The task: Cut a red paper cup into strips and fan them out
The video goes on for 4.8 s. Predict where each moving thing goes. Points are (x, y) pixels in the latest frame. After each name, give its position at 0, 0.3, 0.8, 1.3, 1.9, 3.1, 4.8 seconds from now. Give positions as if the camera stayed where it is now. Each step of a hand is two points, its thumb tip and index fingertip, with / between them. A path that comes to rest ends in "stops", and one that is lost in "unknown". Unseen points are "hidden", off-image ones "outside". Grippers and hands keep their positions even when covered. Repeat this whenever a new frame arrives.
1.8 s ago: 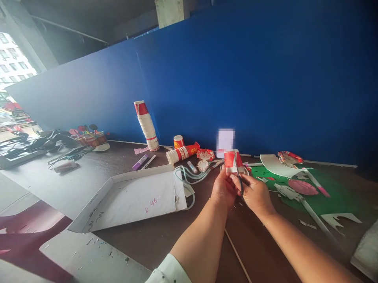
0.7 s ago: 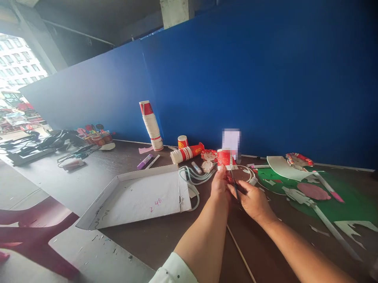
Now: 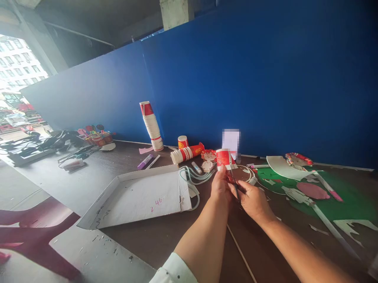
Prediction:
red paper cup: (224, 160) (224, 160) (229, 163) (230, 163) (232, 163) (235, 163) (227, 161)
black-handled scissors: (234, 182) (235, 183) (239, 181) (239, 181) (241, 181) (244, 180) (236, 185)
left hand: (223, 164)/(227, 171) (222, 165)/(226, 172) (228, 167)/(230, 175) (229, 168)/(232, 176) (231, 168)/(236, 174) (231, 168)/(235, 171) (224, 164)/(229, 173)
right hand: (230, 185)/(229, 185) (230, 185)/(229, 184) (233, 183)/(232, 182) (233, 183)/(232, 181) (234, 180)/(233, 180) (237, 178)/(235, 179) (231, 185)/(233, 188)

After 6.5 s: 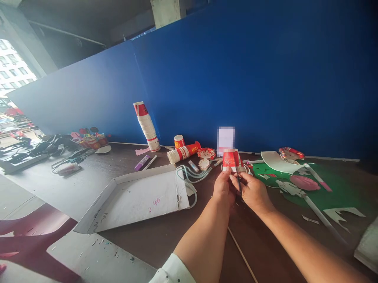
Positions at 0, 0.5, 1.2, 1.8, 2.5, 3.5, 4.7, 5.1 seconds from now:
black-handled scissors: (239, 180) (240, 177) (241, 175) (241, 176) (245, 176) (248, 178) (245, 176) (240, 177)
right hand: (230, 176)/(231, 177) (232, 176)/(232, 177) (233, 176)/(234, 178) (232, 176)/(234, 178) (238, 177)/(239, 180) (240, 178)/(241, 182) (237, 176)/(238, 178) (233, 178)/(231, 178)

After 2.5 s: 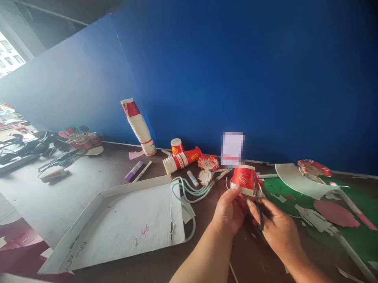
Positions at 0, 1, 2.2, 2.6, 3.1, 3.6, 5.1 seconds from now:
red paper cup: (245, 179) (245, 180) (244, 179) (237, 175) (233, 172) (237, 174) (243, 176)
black-handled scissors: (258, 201) (260, 204) (258, 203) (252, 206) (245, 210) (246, 210) (251, 206)
left hand: (239, 186)/(242, 189) (240, 187)/(242, 190) (243, 186)/(244, 190) (236, 183)/(235, 190) (231, 181)/(233, 190) (234, 182)/(235, 190) (241, 185)/(241, 194)
right hand: (248, 204)/(248, 204) (251, 205)/(250, 205) (247, 203)/(247, 202) (243, 208)/(239, 204) (239, 212)/(237, 208) (239, 210)/(236, 205) (241, 205)/(240, 203)

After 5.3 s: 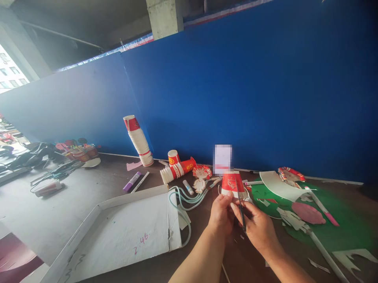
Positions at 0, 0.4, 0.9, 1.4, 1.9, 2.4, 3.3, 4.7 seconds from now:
red paper cup: (233, 184) (233, 184) (232, 184) (233, 185) (234, 184) (233, 184) (224, 180) (226, 181)
black-handled scissors: (241, 208) (242, 204) (242, 204) (243, 204) (243, 204) (244, 202) (233, 212) (236, 211)
left hand: (231, 192)/(234, 195) (232, 192)/(233, 195) (231, 192)/(235, 196) (232, 192)/(235, 196) (234, 192)/(235, 196) (227, 190)/(229, 196) (220, 187)/(222, 196) (223, 188)/(225, 196)
right hand: (233, 207)/(232, 205) (233, 207)/(233, 206) (234, 207)/(232, 206) (235, 206)/(233, 206) (236, 205)/(234, 207) (237, 204)/(235, 205) (228, 215)/(229, 209) (229, 213)/(232, 211)

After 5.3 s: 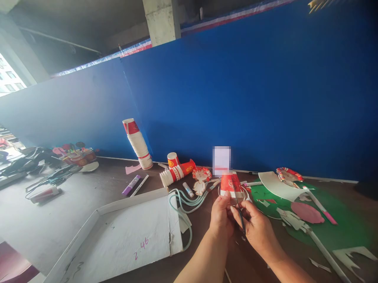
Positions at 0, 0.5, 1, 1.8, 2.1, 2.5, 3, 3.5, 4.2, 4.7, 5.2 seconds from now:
red paper cup: (230, 185) (233, 186) (235, 186) (236, 186) (237, 185) (235, 184) (225, 181) (224, 181) (223, 181) (230, 184) (234, 185)
black-handled scissors: (240, 211) (242, 208) (241, 208) (243, 205) (244, 204) (244, 205) (237, 211) (235, 213) (237, 213) (241, 211) (242, 207)
left hand: (229, 192)/(231, 196) (232, 193)/(234, 198) (231, 194)/(235, 198) (232, 193)/(238, 202) (228, 190)/(233, 200) (230, 193)/(234, 200) (222, 188)/(225, 197) (222, 189)/(226, 197) (223, 189)/(225, 198) (230, 192)/(232, 197) (232, 193)/(235, 199)
right hand: (232, 210)/(235, 211) (233, 208)/(236, 208) (232, 207)/(236, 208) (234, 205)/(237, 209) (235, 204)/(238, 207) (234, 205)/(236, 204) (230, 214)/(233, 212) (231, 216)/(231, 212) (231, 213)/(233, 214) (233, 210)/(236, 211) (233, 209)/(237, 209)

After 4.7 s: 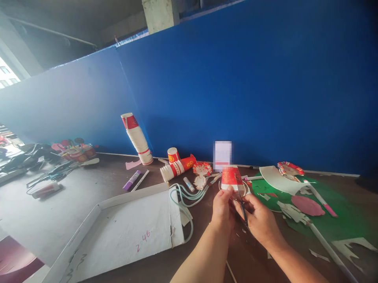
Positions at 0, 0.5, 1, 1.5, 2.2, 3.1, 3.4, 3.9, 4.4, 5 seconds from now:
red paper cup: (232, 178) (235, 179) (237, 180) (238, 179) (235, 180) (225, 176) (221, 174) (225, 176) (225, 176) (230, 178)
black-handled scissors: (242, 204) (243, 201) (243, 200) (245, 200) (246, 199) (235, 207) (233, 209) (235, 209) (236, 209) (239, 206)
left hand: (231, 186)/(233, 191) (233, 187)/(235, 193) (236, 189)/(239, 192) (228, 185)/(238, 188) (230, 186)/(234, 193) (219, 181)/(222, 192) (217, 181)/(219, 188) (224, 183)/(225, 190) (225, 184)/(226, 190) (230, 186)/(230, 193)
right hand: (234, 204)/(237, 204) (234, 202)/(237, 202) (235, 201)/(238, 201) (236, 201)/(238, 200) (236, 200)/(240, 203) (229, 211)/(231, 210) (230, 214)/(231, 211) (232, 211)/(232, 207) (232, 209)/(232, 208) (233, 206)/(235, 207)

